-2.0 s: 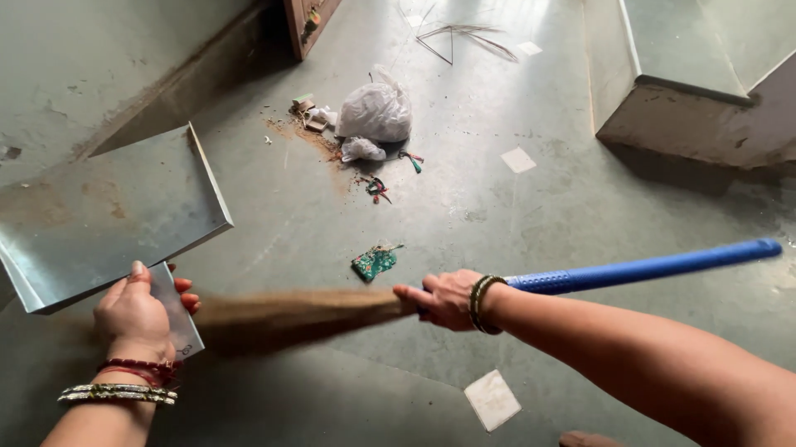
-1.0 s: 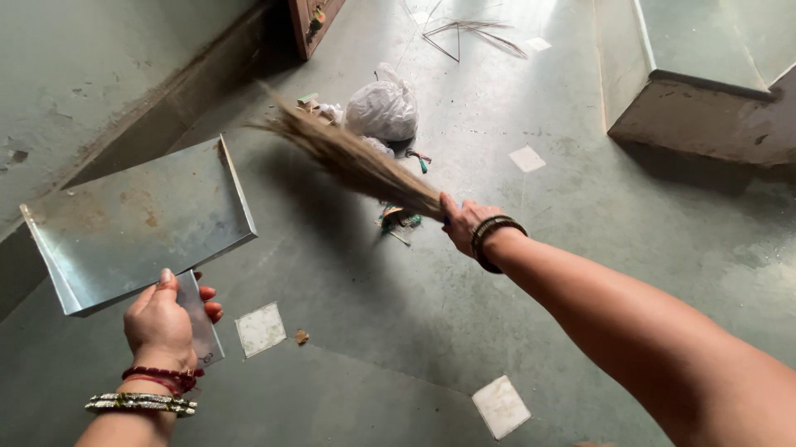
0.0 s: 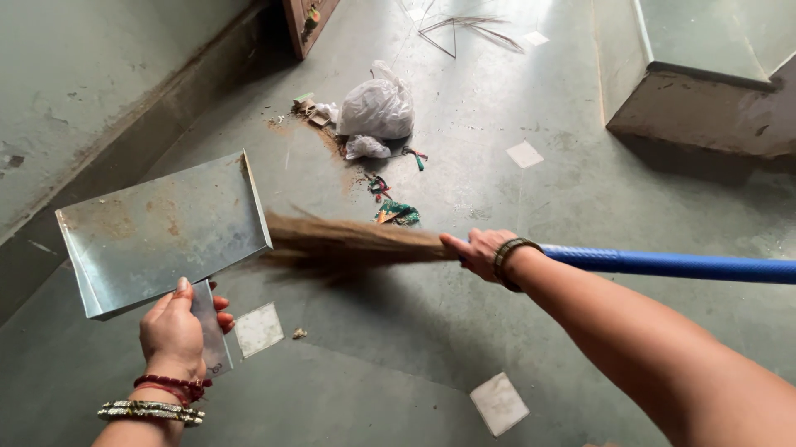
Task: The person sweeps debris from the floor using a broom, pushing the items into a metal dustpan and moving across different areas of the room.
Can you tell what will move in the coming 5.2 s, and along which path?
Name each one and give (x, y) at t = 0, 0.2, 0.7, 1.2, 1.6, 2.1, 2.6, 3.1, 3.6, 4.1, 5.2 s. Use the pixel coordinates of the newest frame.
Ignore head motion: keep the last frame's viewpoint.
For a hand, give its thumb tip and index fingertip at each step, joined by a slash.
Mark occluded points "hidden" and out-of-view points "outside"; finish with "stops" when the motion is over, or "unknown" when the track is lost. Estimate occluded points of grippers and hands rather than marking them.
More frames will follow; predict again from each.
metal dustpan: (165, 236) (173, 231) (173, 230) (185, 234) (184, 236) (171, 233) (187, 231) (155, 231) (112, 236) (107, 245) (163, 234)
grass broom with blue handle: (466, 251) (436, 214) (446, 269) (480, 293) (442, 224) (456, 270) (471, 260) (427, 224) (304, 350) (296, 251) (446, 222)
filled white plastic bag: (376, 108) (376, 108) (376, 108) (376, 108) (376, 108) (376, 108) (376, 108) (376, 108) (376, 108) (376, 108) (405, 104)
left hand: (182, 280)/(209, 290) (188, 276)/(214, 287) (190, 275)/(218, 287) (198, 279)/(223, 290) (196, 282)/(221, 293) (189, 280)/(215, 290) (200, 278)/(224, 290) (175, 278)/(204, 286) (137, 284)/(171, 289) (134, 291)/(166, 298) (180, 281)/(206, 291)
right hand: (461, 265)/(443, 237) (433, 231)/(421, 201) (442, 281)/(431, 263) (476, 298)/(452, 282) (443, 231)/(433, 215) (451, 290)/(440, 258) (461, 279)/(461, 254) (413, 240)/(426, 220) (314, 367)/(283, 342) (303, 271)/(284, 239) (447, 239)/(440, 203)

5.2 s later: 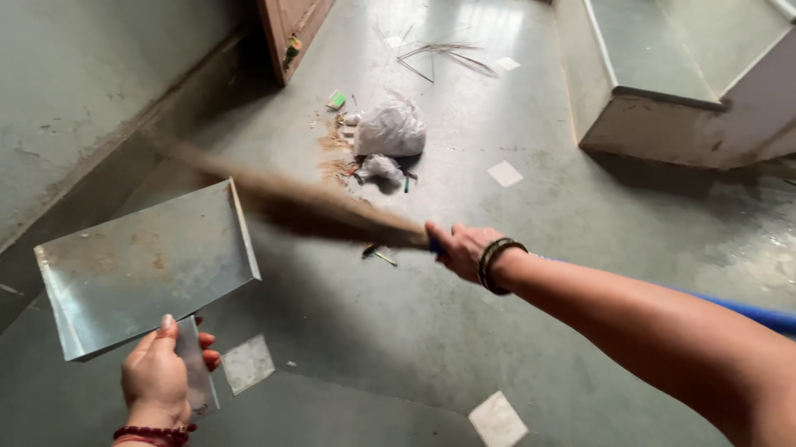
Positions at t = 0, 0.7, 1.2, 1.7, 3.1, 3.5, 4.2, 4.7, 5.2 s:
metal dustpan: (149, 269) (196, 242) (266, 160) (279, 74) hidden outside outside outside outside
grass broom with blue handle: (438, 243) (466, 242) (433, 172) (446, 119) outside outside outside outside hidden
left hand: (168, 318)/(195, 326) (205, 290)/(228, 301) (264, 202)/(281, 217) (278, 118)/(297, 139) unknown
right hand: (440, 260)/(431, 225) (468, 258)/(457, 229) (427, 183)/(437, 165) (434, 119)/(443, 127) outside outside outside outside unknown

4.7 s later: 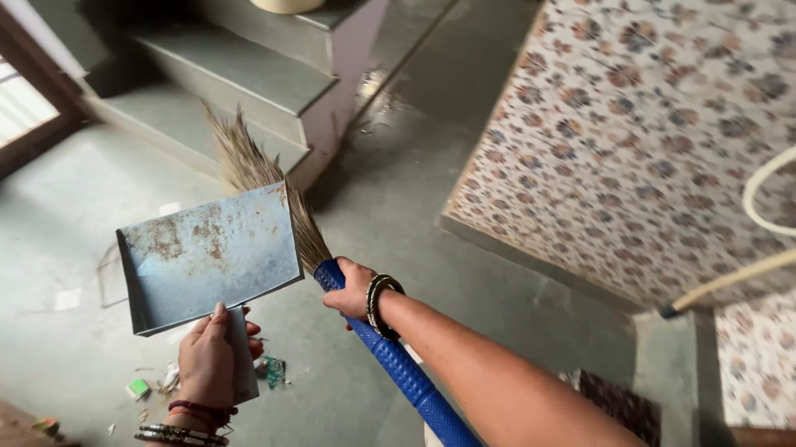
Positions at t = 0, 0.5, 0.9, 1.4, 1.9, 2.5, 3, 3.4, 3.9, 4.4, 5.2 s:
metal dustpan: (213, 260) (337, 260) (405, 260) (468, 278) (519, 306) (563, 324) (536, 318) (518, 313) (518, 312) (486, 309) (471, 329)
grass broom with blue handle: (330, 274) (425, 307) (486, 318) (552, 344) (583, 376) (599, 392) (562, 389) (539, 379) (591, 396) (505, 366) (535, 434)
left hand: (220, 307)/(244, 315) (333, 304)/(350, 316) (399, 301)/(412, 317) (459, 313)/(465, 330) (505, 336)/(508, 353) (546, 347)/(544, 362) (520, 341)/(519, 355) (503, 338)/(502, 350) (503, 336)/(503, 349) (475, 335)/(475, 347) (457, 356)/(458, 369)
right hand: (328, 299)/(332, 272) (418, 328)/(424, 306) (480, 338)/(483, 318) (546, 359)/(549, 343) (572, 379)/(577, 376) (589, 390)/(596, 395) (556, 394)/(562, 391) (539, 392)/(547, 378) (580, 397)/(589, 396) (505, 384)/(512, 362) outside/(543, 426)

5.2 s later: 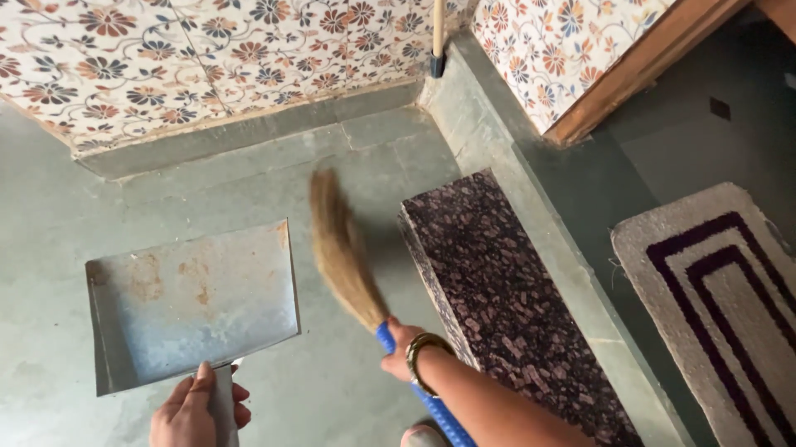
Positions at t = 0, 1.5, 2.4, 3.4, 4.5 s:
metal dustpan: (195, 307) (143, 352) (250, 355) (273, 363) (175, 349)
grass broom with blue handle: (388, 335) (292, 388) (388, 387) outside (374, 402)
left hand: (203, 368)/(228, 375) (155, 418)/(185, 421) (248, 427)/(270, 436) (261, 439)/outside (170, 418)/(198, 424)
right hand: (391, 361)/(392, 314) (308, 421)/(300, 354) (391, 419)/(392, 368) outside/(444, 427) (379, 429)/(378, 395)

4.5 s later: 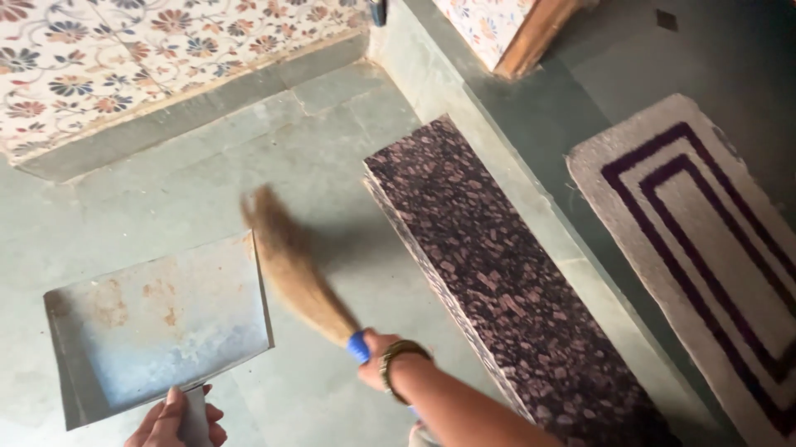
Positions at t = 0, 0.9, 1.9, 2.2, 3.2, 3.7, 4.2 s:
metal dustpan: (162, 329) (67, 378) outside outside outside outside outside
grass broom with blue handle: (361, 346) (350, 267) (273, 317) (397, 343) (255, 334) (158, 437) outside
left hand: (170, 390)/(200, 391) (98, 436)/(135, 429) outside outside outside outside outside
right hand: (368, 367)/(365, 340) (339, 284)/(352, 268) (282, 339)/(274, 297) (399, 353)/(392, 323) (280, 362)/(260, 317) outside/(168, 405) outside/(114, 420)

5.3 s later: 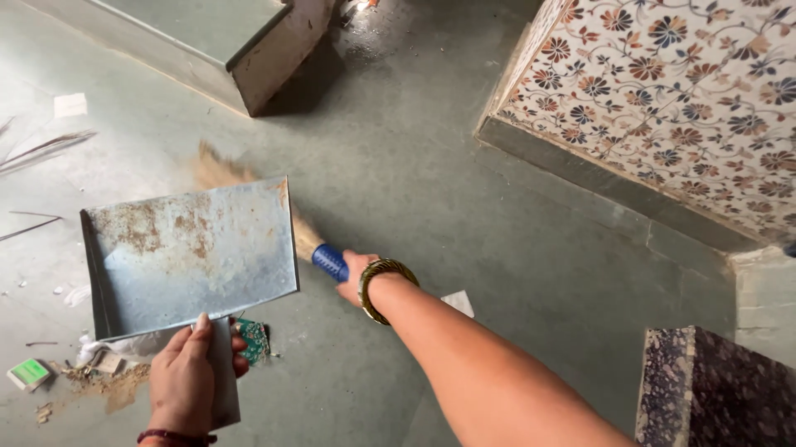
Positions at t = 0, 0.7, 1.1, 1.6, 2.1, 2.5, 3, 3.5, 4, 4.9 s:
metal dustpan: (192, 258) (158, 271) (87, 216) outside hidden hidden hidden outside outside outside
grass broom with blue handle: (328, 261) (347, 346) (337, 284) (463, 201) (760, 9) outside outside outside outside outside
left hand: (202, 319)/(225, 329) (174, 332)/(197, 340) (113, 297)/(149, 310) outside/(65, 223) unknown
right hand: (341, 289)/(348, 264) (368, 371)/(366, 345) (357, 320)/(359, 288) (490, 256)/(488, 225) (795, 114)/(741, 124) unknown

